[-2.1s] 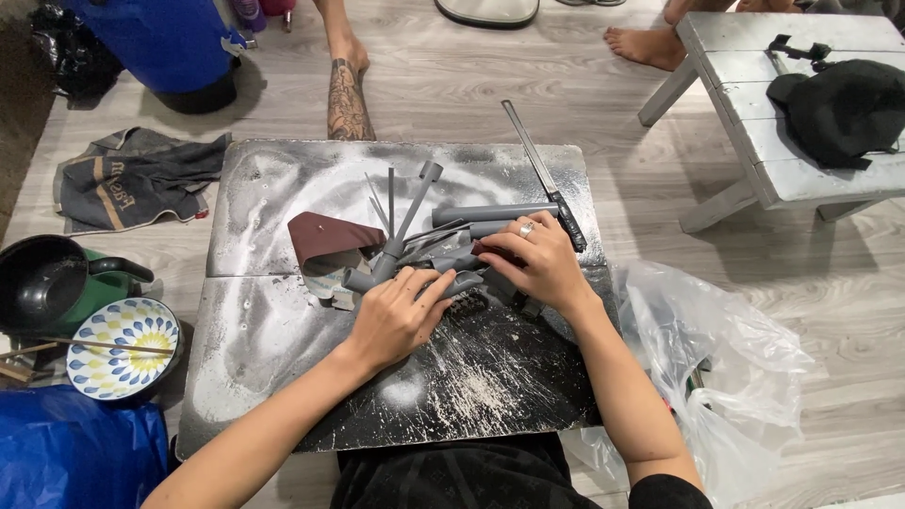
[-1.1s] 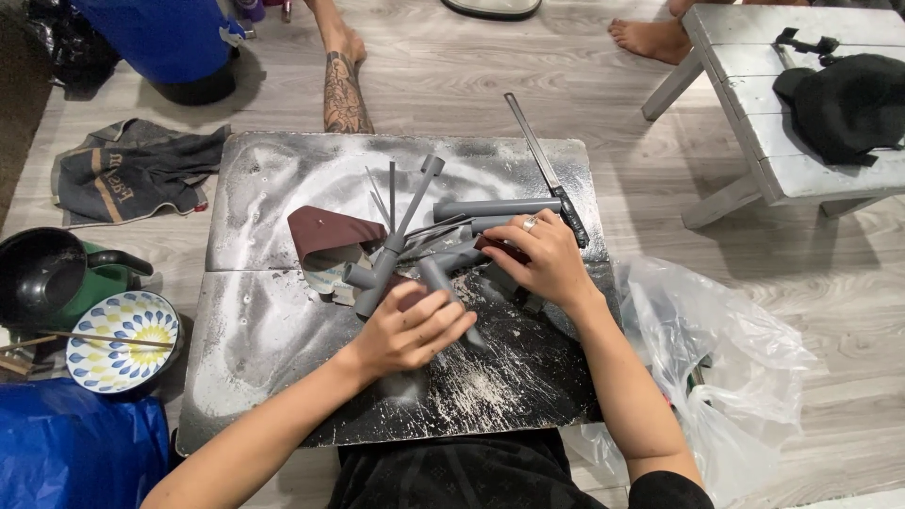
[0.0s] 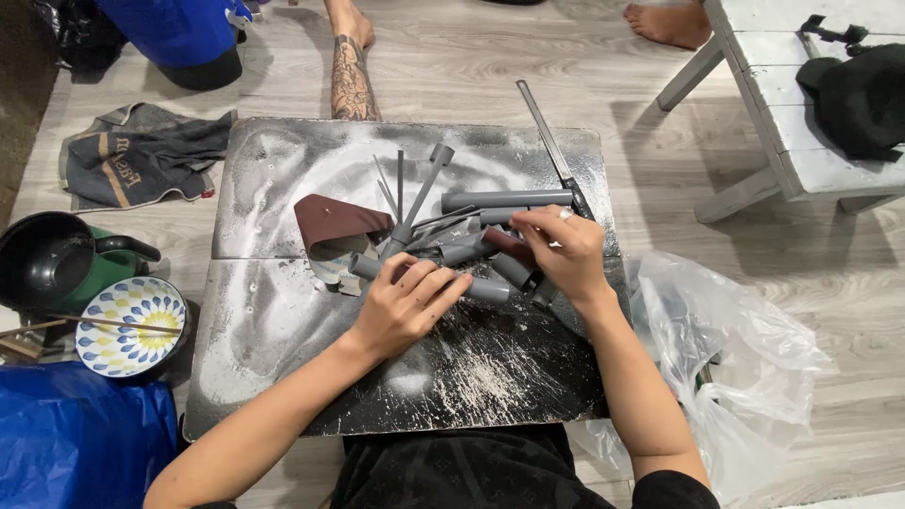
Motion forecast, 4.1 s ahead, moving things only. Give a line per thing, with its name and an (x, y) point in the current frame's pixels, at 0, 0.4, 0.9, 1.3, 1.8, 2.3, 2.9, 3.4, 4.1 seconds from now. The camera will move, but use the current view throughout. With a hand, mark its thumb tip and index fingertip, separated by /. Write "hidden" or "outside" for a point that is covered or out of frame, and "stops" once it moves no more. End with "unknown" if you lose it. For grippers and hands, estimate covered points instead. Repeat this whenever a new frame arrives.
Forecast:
right hand: (517, 217)/(512, 220) (518, 213)/(511, 219) (534, 202)/(543, 193) (539, 205)/(536, 206) (537, 206)/(535, 226) (577, 186)/(575, 176) (546, 206)/(528, 191) (550, 222)/(519, 198) (547, 223)/(521, 198)

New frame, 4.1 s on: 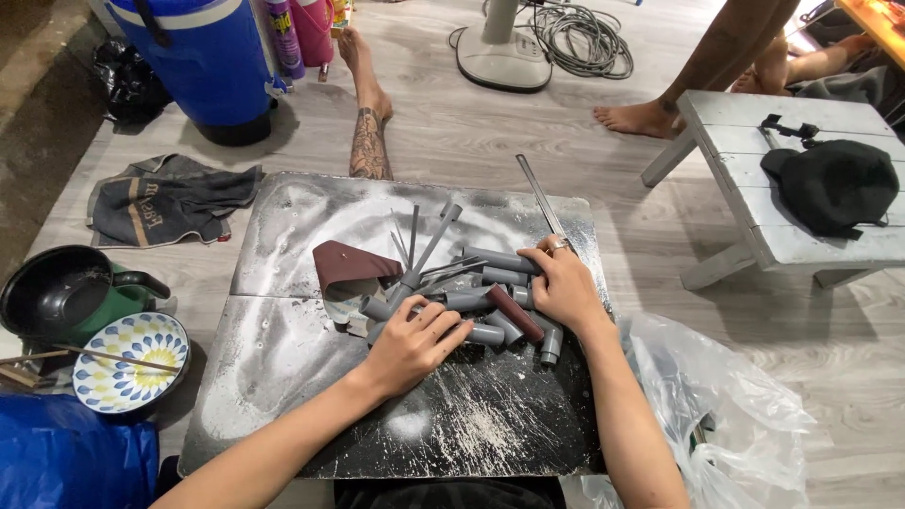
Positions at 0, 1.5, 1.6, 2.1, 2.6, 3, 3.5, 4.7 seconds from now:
short gray PVC pipe: (467, 332) (449, 307) (450, 307) (450, 305) (450, 303) (453, 306) (457, 313) (468, 320)
long gray PVC pipe: (519, 263) (552, 275) (553, 275) (551, 275) (549, 284) (558, 296) (561, 298) (566, 293)
left hand: (458, 322)/(461, 324) (425, 316)/(458, 295) (424, 316)/(458, 296) (420, 314)/(458, 296) (432, 307)/(462, 299) (442, 312)/(464, 303) (452, 320)/(470, 311) (454, 326)/(474, 318)
right hand: (545, 279)/(522, 255) (546, 280)/(522, 265) (544, 278)/(522, 264) (540, 274)/(520, 264) (541, 291)/(525, 276) (498, 308)/(501, 275) (490, 315)/(487, 292) (483, 327)/(494, 302)

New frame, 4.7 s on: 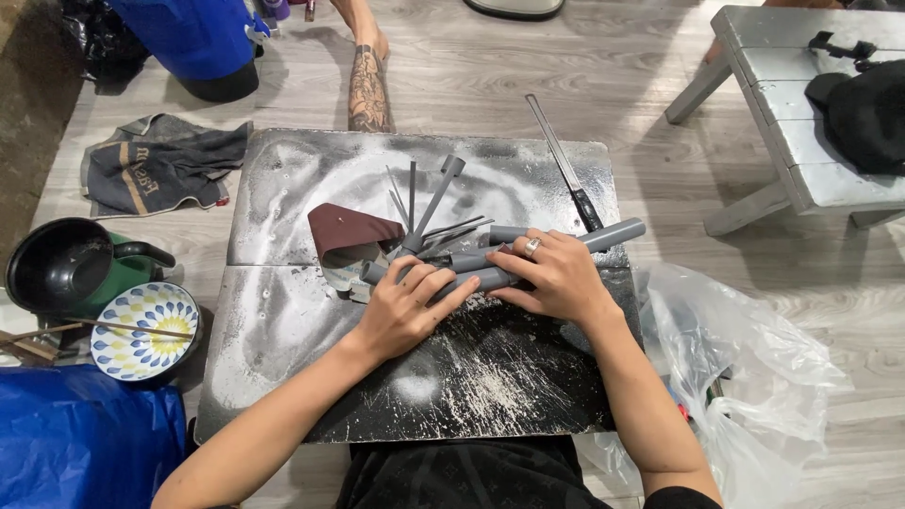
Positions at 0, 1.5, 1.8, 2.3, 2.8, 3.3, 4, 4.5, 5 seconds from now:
long gray PVC pipe: (574, 249) (572, 250) (573, 250) (577, 247) (583, 249) (584, 248) (586, 245) (592, 244) (593, 243)
left hand: (453, 288)/(475, 278) (442, 282)/(474, 276) (437, 281)/(475, 276) (440, 279)/(476, 275) (450, 280)/(474, 272) (438, 280)/(475, 269) (463, 295)/(473, 264) (451, 285)/(449, 252) (455, 284)/(454, 269)
right hand: (486, 287)/(497, 260) (485, 286)/(493, 259) (485, 285)/(493, 259) (487, 285)/(492, 256) (488, 281)/(493, 252) (489, 279)/(494, 253) (491, 278)/(495, 253) (499, 273)/(505, 247) (500, 269)/(505, 244)

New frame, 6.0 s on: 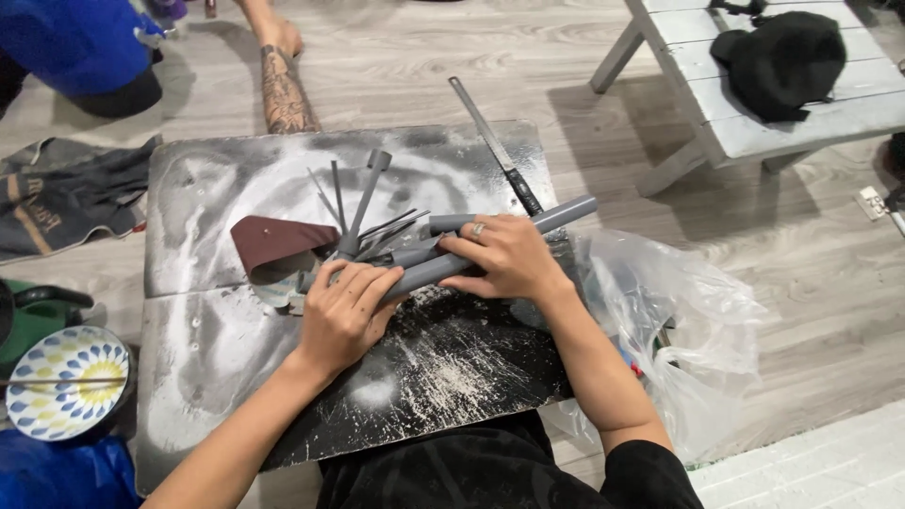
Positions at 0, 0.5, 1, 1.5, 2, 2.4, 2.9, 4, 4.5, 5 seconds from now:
short gray PVC pipe: (416, 277) (424, 277) (428, 280) (424, 276) (424, 273) (427, 269) stops
right hand: (438, 277)/(447, 244) (436, 285)/(451, 249) (435, 294)/(465, 259) (435, 287)/(460, 261) (436, 285)/(459, 258) (435, 282)/(457, 252) stops

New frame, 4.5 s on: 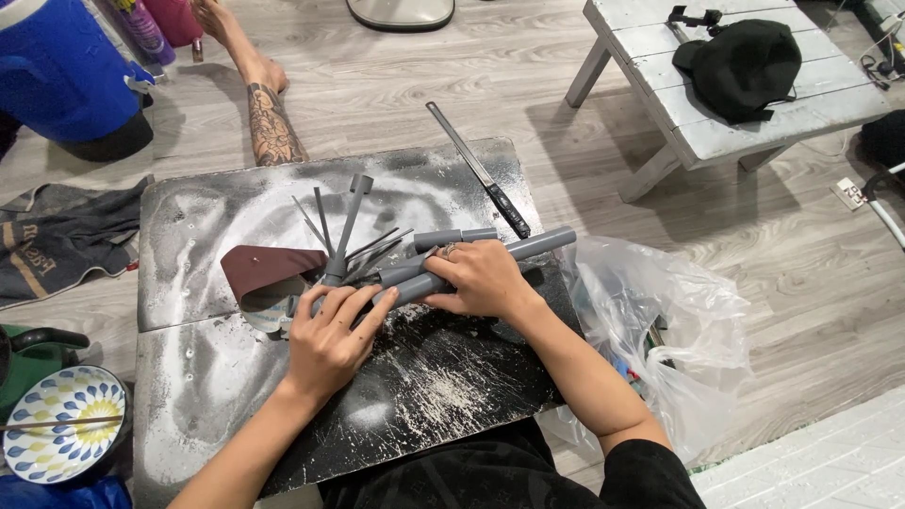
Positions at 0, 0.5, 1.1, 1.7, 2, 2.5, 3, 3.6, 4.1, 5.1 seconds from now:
right hand: (423, 300)/(435, 269) (423, 298)/(432, 266) (423, 299)/(438, 263) (425, 297)/(435, 265) (424, 299)/(434, 265) (419, 299)/(434, 272) (419, 303)/(432, 275) (417, 304)/(431, 275) (419, 300)/(433, 272) (416, 303)/(414, 271)

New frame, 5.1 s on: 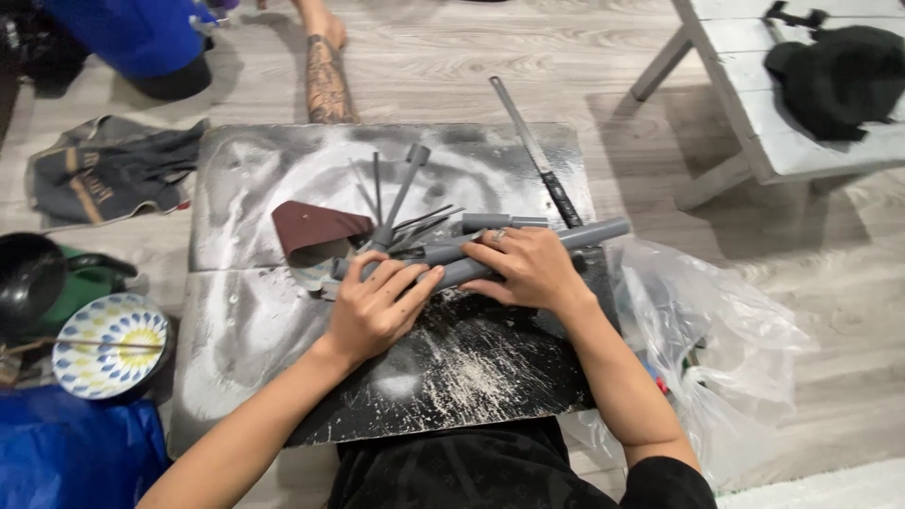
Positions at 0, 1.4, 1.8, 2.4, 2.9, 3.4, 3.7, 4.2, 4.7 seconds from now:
left hand: (429, 280)/(442, 265) (426, 279)/(437, 267) (424, 281)/(435, 266) (433, 286)/(446, 266) (431, 287)/(446, 267) (431, 287)/(444, 268) (431, 287)/(444, 267) (434, 296)/(447, 274) (438, 305)/(448, 284)

